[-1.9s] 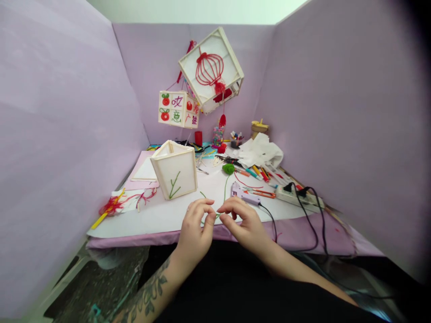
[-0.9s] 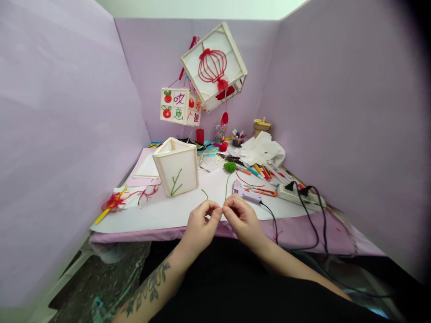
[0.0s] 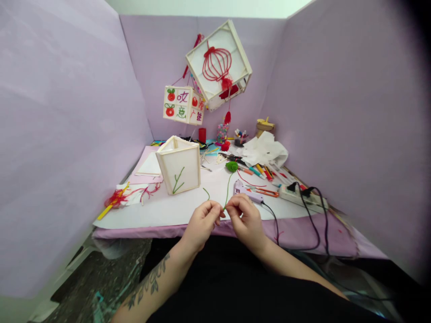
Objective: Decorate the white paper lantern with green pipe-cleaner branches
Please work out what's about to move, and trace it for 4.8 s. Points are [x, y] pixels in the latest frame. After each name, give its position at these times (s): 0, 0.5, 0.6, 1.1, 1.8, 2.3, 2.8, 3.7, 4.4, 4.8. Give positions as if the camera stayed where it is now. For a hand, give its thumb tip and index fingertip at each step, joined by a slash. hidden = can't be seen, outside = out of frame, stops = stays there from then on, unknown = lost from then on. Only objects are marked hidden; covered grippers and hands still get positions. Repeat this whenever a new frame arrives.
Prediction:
short green yarn piece: [224, 209] [222, 208] [221, 208] [222, 209] [223, 208] [223, 208] [221, 210] [221, 208] [215, 205] hidden
left hand: [222, 205]/[222, 214] [220, 204]/[219, 212] [219, 204]/[218, 211] [218, 206]/[219, 211] [218, 207]/[218, 213] [222, 209]/[223, 207] [216, 203]/[217, 210] [218, 208]/[219, 212] [213, 205]/[214, 212] [201, 198]/[202, 203]
right hand: [231, 205]/[228, 212] [229, 206]/[224, 205] [228, 206]/[223, 203] [228, 204]/[229, 212] [229, 204]/[227, 211] [227, 203]/[229, 212] [226, 205]/[228, 210] [226, 208]/[222, 211] [228, 198]/[224, 194] [257, 151]/[258, 157]

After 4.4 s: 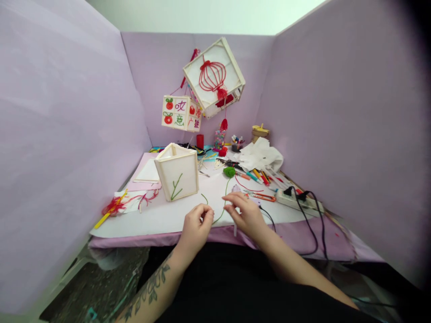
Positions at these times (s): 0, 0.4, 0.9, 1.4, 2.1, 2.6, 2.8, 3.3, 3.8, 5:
orange thread snips: [261, 196] [261, 196] [253, 193] [253, 183] [221, 213] [221, 214] [221, 213] [258, 184] hidden [261, 191]
short green yarn piece: [213, 211] hidden hidden hidden [215, 210] [215, 210] [215, 210] [217, 212] [217, 209] [222, 209]
left hand: [212, 211]/[212, 218] [199, 204]/[201, 209] [200, 202]/[200, 208] [212, 202]/[207, 208] [216, 212]/[215, 217] [217, 212]/[217, 217] [217, 212]/[216, 217] [216, 209]/[215, 217] [219, 206]/[217, 212] [219, 206]/[221, 212]
right hand: [226, 204]/[222, 200] [253, 157]/[255, 162] [260, 199]/[257, 193] [253, 187]/[247, 186] [227, 219]/[222, 216] [228, 218]/[222, 220] [228, 217]/[223, 219] [259, 187]/[254, 183] unknown

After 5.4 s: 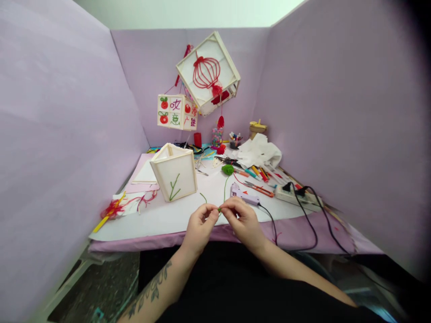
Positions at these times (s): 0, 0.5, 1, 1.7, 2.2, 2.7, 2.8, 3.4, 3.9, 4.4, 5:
short green yarn piece: [220, 210] [218, 211] [220, 212] [221, 212] [219, 213] [217, 211] [217, 211] [204, 206] [166, 191] [202, 212] [193, 213]
left hand: [218, 209]/[218, 212] [215, 209]/[216, 215] [217, 211]/[218, 214] [219, 214]/[224, 210] [215, 214]/[222, 210] [215, 212]/[217, 208] [215, 212]/[218, 208] [199, 205]/[202, 203] [162, 192]/[165, 190] [197, 213]/[204, 212] [187, 211]/[192, 211]
right hand: [224, 208]/[221, 211] [222, 210]/[221, 213] [222, 209]/[225, 215] [221, 210]/[224, 217] [221, 211]/[221, 215] [220, 210]/[222, 215] [219, 210]/[222, 215] [221, 211]/[222, 213] [221, 212]/[222, 214] [205, 214]/[204, 212] [220, 208]/[217, 208]

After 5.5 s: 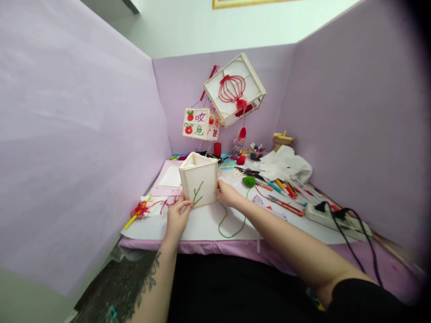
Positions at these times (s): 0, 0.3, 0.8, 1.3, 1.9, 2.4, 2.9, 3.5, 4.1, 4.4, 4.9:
white paper lantern with green branch: [200, 180] [193, 182] [200, 198] [202, 191] [204, 193] [204, 193] [210, 194] [214, 194] stops
lilac hot glue gun: [267, 206] [267, 206] [267, 206] [267, 206] [263, 208] [265, 203] [238, 199] [251, 198] [262, 205] stops
short green yarn piece: [193, 204] hidden hidden hidden [187, 198] [192, 215] [202, 217] [216, 220] [231, 224] stops
left hand: [192, 204]/[193, 203] [184, 192]/[182, 191] [179, 188]/[177, 191] [196, 176]/[194, 177] [186, 200]/[186, 198] [191, 216]/[193, 214] [207, 223]/[208, 224] [213, 219]/[215, 220] [227, 227]/[234, 225] [227, 221]/[227, 218] [233, 223]/[231, 229]
right hand: [217, 191]/[213, 185] [213, 184]/[210, 182] [215, 197]/[213, 195] [210, 210]/[207, 205] [267, 206]/[265, 202] [267, 211]/[263, 203] [236, 208]/[229, 208] [260, 206]/[253, 194] [230, 229]/[231, 230] [233, 223]/[235, 227] [231, 223]/[230, 224]

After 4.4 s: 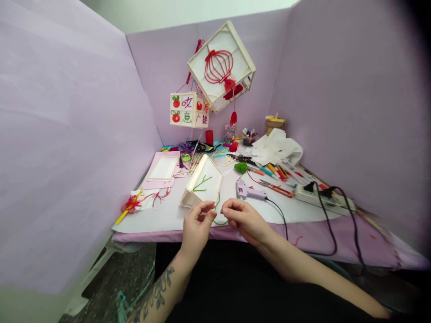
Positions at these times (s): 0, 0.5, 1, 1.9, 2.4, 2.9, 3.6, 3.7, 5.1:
white paper lantern with green branch: [203, 183] [203, 183] [203, 183] [206, 183] [192, 182] [191, 180] [192, 175] [194, 175] [188, 176]
lilac hot glue gun: [249, 190] [249, 190] [249, 190] [249, 190] [249, 190] [241, 188] [266, 174] [260, 181] [268, 180]
short green yarn piece: [220, 211] [219, 211] [220, 213] [253, 187] hidden hidden hidden hidden hidden
left hand: [216, 210]/[217, 207] [222, 211]/[222, 217] [221, 212]/[219, 220] [180, 179]/[197, 178] [170, 195]/[176, 184] [165, 202]/[170, 189] [165, 200]/[173, 185] [167, 200]/[176, 186] [172, 200]/[179, 184]
right hand: [221, 211]/[224, 214] [220, 211]/[220, 212] [221, 210]/[222, 213] [254, 189]/[255, 193] [221, 185]/[222, 184] [244, 187]/[246, 184] [267, 182]/[261, 179] [259, 190]/[253, 185] [272, 182]/[267, 182]

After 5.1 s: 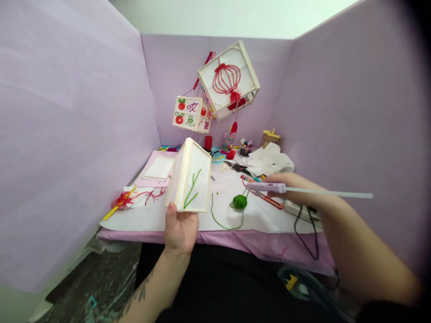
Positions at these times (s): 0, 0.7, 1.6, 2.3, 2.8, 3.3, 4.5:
white paper lantern with green branch: [190, 177] [178, 179] [197, 179] stops
lilac hot glue gun: [268, 188] [277, 120] [213, 223] [213, 225] [215, 224] stops
left hand: [171, 199]/[178, 184] [159, 199]/[168, 185] [165, 210]/[183, 190] [167, 210]/[185, 192] [168, 208]/[186, 190] [168, 207]/[187, 190] [171, 206]/[187, 190]
right hand: [267, 191]/[262, 191] [272, 132]/[274, 129] [207, 236]/[205, 230] [207, 237]/[207, 235] [206, 237]/[209, 233] [205, 237]/[205, 226] [205, 235]/[204, 226]

